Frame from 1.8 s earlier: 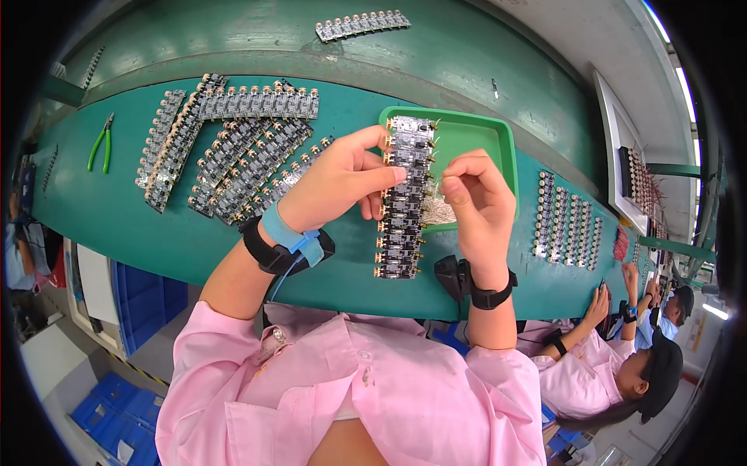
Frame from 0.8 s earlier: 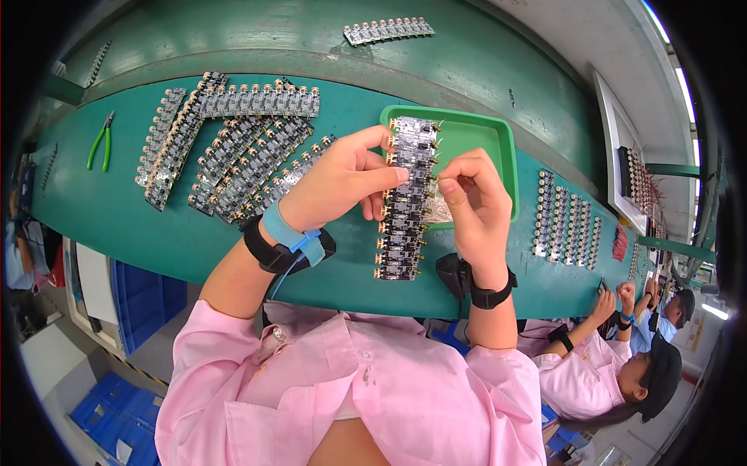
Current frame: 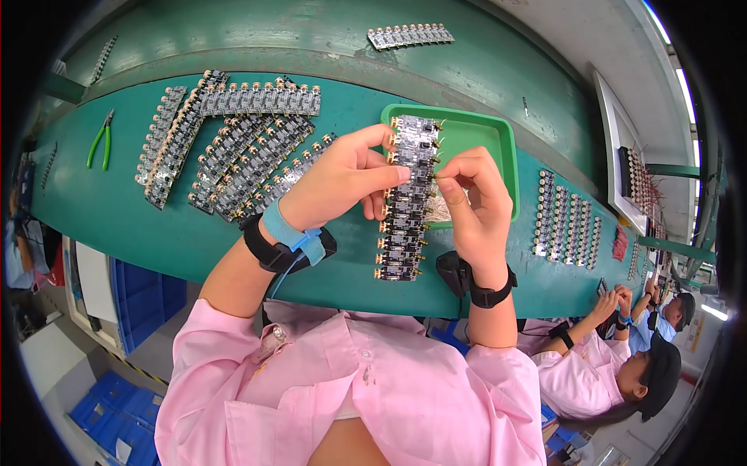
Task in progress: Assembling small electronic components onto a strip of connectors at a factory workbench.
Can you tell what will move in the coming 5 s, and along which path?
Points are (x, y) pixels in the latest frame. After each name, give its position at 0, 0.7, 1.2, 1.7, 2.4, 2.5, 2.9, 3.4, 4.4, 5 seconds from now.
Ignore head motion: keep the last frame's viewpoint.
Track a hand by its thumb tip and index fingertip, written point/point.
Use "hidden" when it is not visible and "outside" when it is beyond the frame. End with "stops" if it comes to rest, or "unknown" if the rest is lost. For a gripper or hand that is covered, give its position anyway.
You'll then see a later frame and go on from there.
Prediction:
circuit board strip with white wires: (406, 198) (406, 195) (408, 197) (409, 200) (394, 166) (396, 172) (410, 199) (395, 193) (394, 182) (400, 189)
circuit board strip with connectors: (410, 36) (410, 36) (410, 36) (410, 36) (460, 59) (464, 62) (405, 61) (324, 111) stops
left hand: (409, 171)/(416, 151) (407, 169)/(414, 146) (411, 169)/(402, 163) (412, 173)/(420, 146) (388, 138)/(386, 128) (390, 143)/(388, 132) (409, 169)/(414, 149) (390, 155)/(402, 128) (393, 150)/(384, 144) (400, 157)/(389, 150)
right hand: (441, 178)/(445, 175) (444, 185)/(447, 178) (446, 178)/(450, 174) (441, 175)/(443, 170) (476, 70)/(463, 52) (466, 70)/(452, 53) (416, 84)/(393, 61) (373, 195)/(362, 173) (447, 186)/(445, 186) (443, 195)/(447, 189)

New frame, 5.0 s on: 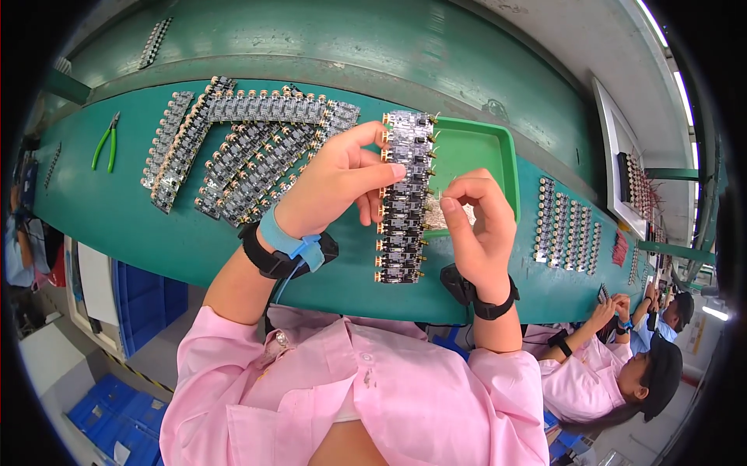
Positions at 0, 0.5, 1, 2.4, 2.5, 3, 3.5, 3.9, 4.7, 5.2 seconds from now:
circuit board strip with white wires: (404, 197) (405, 198) (406, 199) (399, 182) (398, 183) (401, 186) stops
left hand: (404, 166)/(393, 158) (408, 168)/(396, 163) (408, 169)/(409, 155) (399, 157)/(390, 150) (398, 157)/(387, 150) unknown

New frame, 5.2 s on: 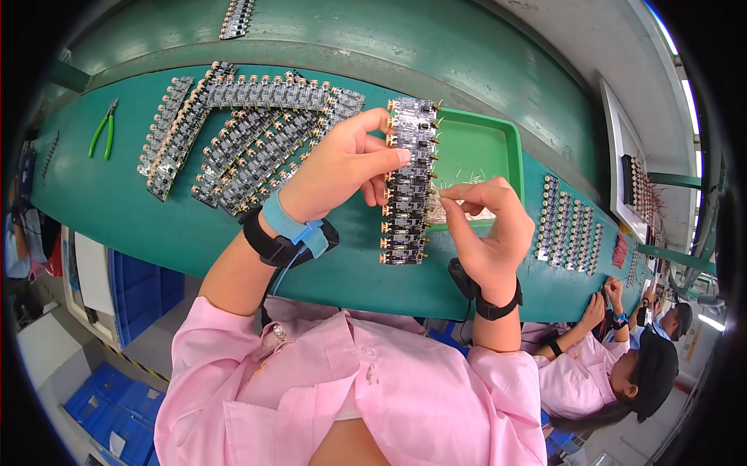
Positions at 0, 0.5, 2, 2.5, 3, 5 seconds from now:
right hand: (449, 199)/(467, 195) (448, 201)/(460, 198) (446, 213)/(473, 211) (447, 211)/(469, 211) (447, 215)/(467, 219) (449, 211)/(464, 218)

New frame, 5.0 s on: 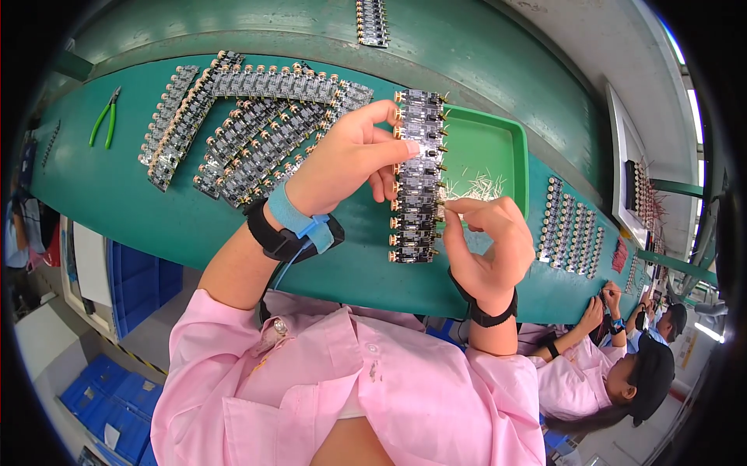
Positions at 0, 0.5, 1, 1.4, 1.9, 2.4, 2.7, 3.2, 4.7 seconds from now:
circuit board strip with white wires: (418, 176) (417, 176) (418, 176) (417, 180) (418, 177) (409, 159) (409, 157) (410, 169) (411, 165)
circuit board strip with connectors: (371, 19) (371, 19) (371, 19) (371, 19) (371, 19) (371, 19) (438, 36) (298, 86) (292, 101)
left hand: (419, 145)/(404, 138) (419, 145)/(404, 138) (420, 146)/(405, 140) (418, 147)/(403, 139) (421, 147)/(412, 139) (404, 125)/(405, 113) (401, 124)/(404, 111) (402, 132)/(410, 113) (407, 132)/(405, 119)
right hand: (455, 209)/(472, 216) (455, 210)/(469, 216) (456, 207)/(473, 207) (450, 205)/(479, 199) (451, 194)/(471, 178) (473, 94)/(478, 89) (429, 64)/(456, 58) (375, 112)/(371, 91) (462, 213)/(468, 203)

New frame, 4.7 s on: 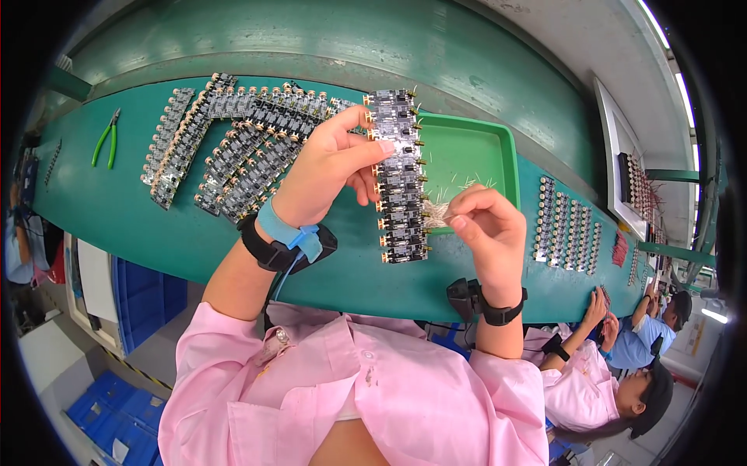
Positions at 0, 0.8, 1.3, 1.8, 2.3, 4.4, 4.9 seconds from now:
right hand: (451, 219)/(456, 209) (438, 226)/(443, 220) (441, 224)/(445, 219) (438, 232)/(444, 227) (435, 221)/(440, 214) (447, 227)/(450, 224) (451, 235)/(454, 231)

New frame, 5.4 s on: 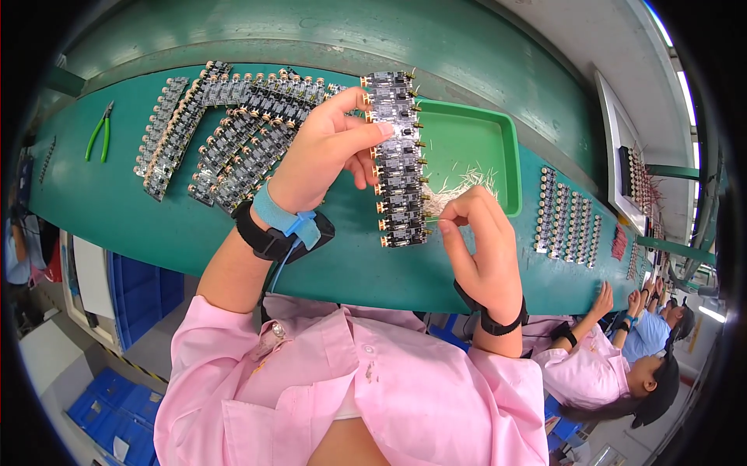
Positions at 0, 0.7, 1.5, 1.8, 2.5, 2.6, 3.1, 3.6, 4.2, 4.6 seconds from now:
circuit board strip with white wires: (397, 160) (398, 161) (398, 165) (399, 168) (377, 161) (377, 162) (374, 158) (390, 161) (397, 158) (397, 155)
left hand: (391, 127)/(389, 117) (394, 129)/(386, 119) (391, 129)/(394, 117) (392, 131)/(395, 119) (366, 122)/(370, 106) (368, 123)/(371, 104) (366, 119)/(362, 100) (377, 124)/(376, 113) (388, 124)/(384, 119) (389, 121)/(388, 115)
right hand: (449, 223)/(452, 219) (451, 226)/(453, 224) (437, 215)/(441, 214) (432, 219)/(436, 217) (433, 197)/(433, 189) (432, 201)/(431, 193) (430, 201)/(431, 198) (456, 195)/(461, 193) (465, 210)/(468, 207) (460, 231)/(462, 228)

